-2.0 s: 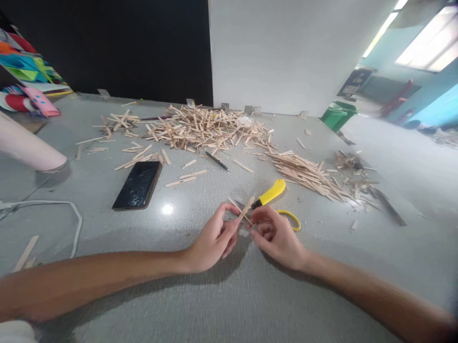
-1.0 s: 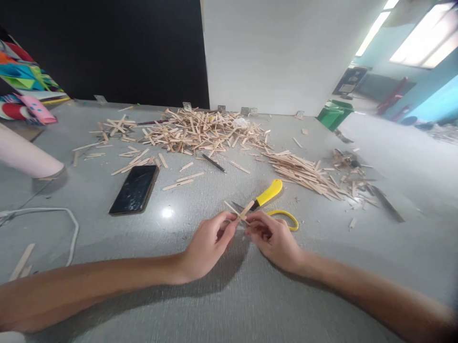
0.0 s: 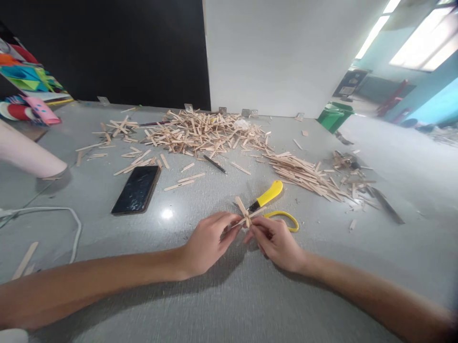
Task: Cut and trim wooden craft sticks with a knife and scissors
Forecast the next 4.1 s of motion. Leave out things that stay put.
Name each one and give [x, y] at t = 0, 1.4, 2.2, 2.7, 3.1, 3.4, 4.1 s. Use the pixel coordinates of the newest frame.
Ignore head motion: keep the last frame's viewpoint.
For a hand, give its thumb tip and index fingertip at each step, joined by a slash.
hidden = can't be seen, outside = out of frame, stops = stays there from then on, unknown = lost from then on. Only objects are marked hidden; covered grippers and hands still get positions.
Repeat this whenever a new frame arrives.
star of crossed wooden craft sticks: [247, 217] [244, 218] [242, 212] [244, 218] [245, 223] [242, 229] [237, 231]
left hand: [239, 225]/[244, 222] [236, 226]/[234, 235] [237, 218]/[230, 233] [240, 223]/[238, 197] [245, 238]/[247, 211] [248, 247]/[250, 215] [236, 235]/[241, 226]
right hand: [249, 227]/[242, 232] [244, 227]/[247, 242] [252, 215]/[249, 234] [250, 222]/[245, 226] [254, 218]/[258, 235] [250, 226]/[258, 243] [248, 229]/[246, 241]

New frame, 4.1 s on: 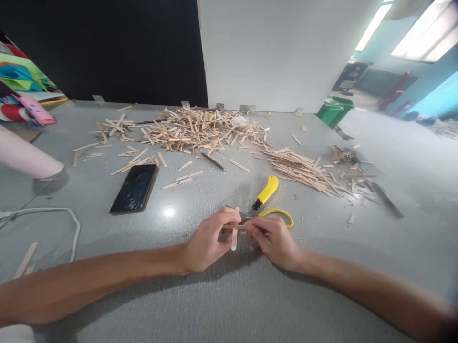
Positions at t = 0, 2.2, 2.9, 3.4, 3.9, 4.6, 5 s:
yellow-handled knife: [266, 192] hidden hidden [281, 188] [348, 199] stops
scissors with red and yellow handles: [262, 221] [262, 221] [262, 221] [258, 225] [300, 203] stops
wooden craft stick: [239, 165] [239, 165] [239, 165] [239, 165] [239, 165] [241, 167] [226, 292]
left hand: [234, 232]/[239, 223] [252, 201]/[259, 197] [248, 197]/[254, 188] [201, 171]/[216, 166] [195, 165]/[194, 155] [244, 174]/[245, 166] [201, 311]/[205, 325]
right hand: [247, 225]/[245, 237] [245, 169]/[227, 152] [233, 197]/[234, 188] [271, 210]/[260, 200] [325, 203]/[315, 192] stops

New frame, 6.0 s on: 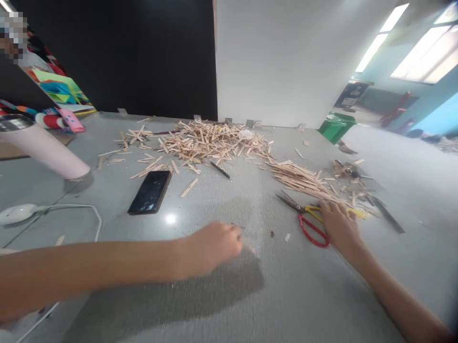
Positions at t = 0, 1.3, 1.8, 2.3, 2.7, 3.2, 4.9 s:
yellow-handled knife: [351, 212] [345, 206] [348, 208] [336, 206] stops
wooden craft stick: [247, 248] [215, 202] [214, 205] [216, 188] [208, 177] [234, 236] [215, 170]
left hand: [219, 241]/[225, 250] [217, 203]/[219, 193] [215, 205]/[216, 196] [211, 201]/[212, 193] [203, 191]/[204, 184] [210, 244]/[219, 247] [215, 194]/[219, 194]
right hand: [327, 215]/[319, 203] [314, 202]/[311, 196] [319, 198]/[312, 193] [309, 203]/[304, 206] [308, 204]/[303, 204] [308, 205]/[303, 205] [312, 192]/[307, 190]

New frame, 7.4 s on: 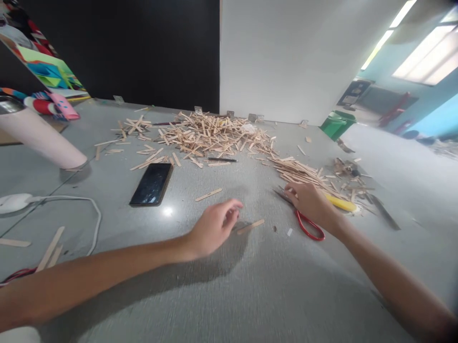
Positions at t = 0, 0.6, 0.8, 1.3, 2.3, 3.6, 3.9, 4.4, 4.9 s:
wooden craft stick: [219, 164] [219, 164] [219, 164] [219, 164] [219, 164] [241, 162] stops
wooden craft stick: [209, 194] [209, 194] [209, 194] [209, 194] [203, 185] [207, 177] [207, 187] [204, 187] [199, 187]
wooden craft stick: [250, 227] [250, 227] [250, 227] [250, 227] [187, 246] [242, 168] [258, 262] [247, 246] [238, 230]
left hand: [236, 211]/[243, 212] [245, 186]/[246, 186] [244, 184]/[243, 185] [212, 172]/[216, 170] [208, 185]/[207, 178] [204, 177]/[200, 185] [209, 182]/[203, 182] [213, 178]/[203, 191] [225, 229]/[225, 237]
right hand: [286, 191]/[284, 194] [221, 223]/[212, 222] [222, 229]/[216, 229] [271, 179]/[260, 177] [200, 246]/[198, 253] [244, 176]/[244, 171] [264, 247]/[267, 257] [237, 176]/[237, 169] unknown

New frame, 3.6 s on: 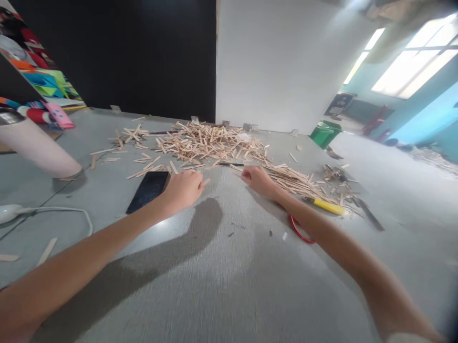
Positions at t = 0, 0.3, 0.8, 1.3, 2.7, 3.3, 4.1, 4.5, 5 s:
black pen: [232, 164] [232, 164] [232, 164] [232, 164] [232, 164] [258, 153] [259, 213] [257, 244] [265, 216]
wooden craft stick: [204, 184] [204, 194] [201, 194] [197, 194] stops
wooden craft stick: [238, 175] [255, 267] [244, 251] [235, 236] [240, 239] [237, 239] [231, 235] [231, 236] [236, 233]
left hand: [201, 184]/[198, 192] [206, 189]/[200, 189] [210, 185]/[200, 198] [223, 235]/[223, 243] [239, 266]/[244, 251] [238, 264]/[242, 250] [232, 278]/[235, 275] [241, 306]/[240, 292] [244, 269]/[240, 246]
right hand: [240, 183]/[240, 178] [261, 251]/[263, 261] [233, 183]/[233, 176] unknown

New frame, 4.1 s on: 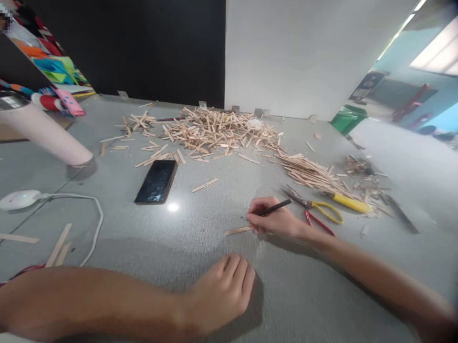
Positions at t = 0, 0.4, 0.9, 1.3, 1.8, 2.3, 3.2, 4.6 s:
black pen: [273, 209] [269, 241] [279, 213] [275, 220] [275, 220] [276, 220] [277, 220] [298, 197]
left hand: [242, 275]/[244, 271] [251, 307]/[250, 291] [253, 266]/[250, 241] [252, 263]/[249, 240] [243, 263]/[246, 239] [248, 264]/[247, 242] stops
right hand: [244, 216]/[252, 222] [246, 231]/[248, 237] [245, 221]/[258, 225] [244, 223]/[259, 232] [244, 222]/[260, 231] [244, 221]/[259, 231] [244, 223]/[258, 232] [258, 192]/[270, 202]

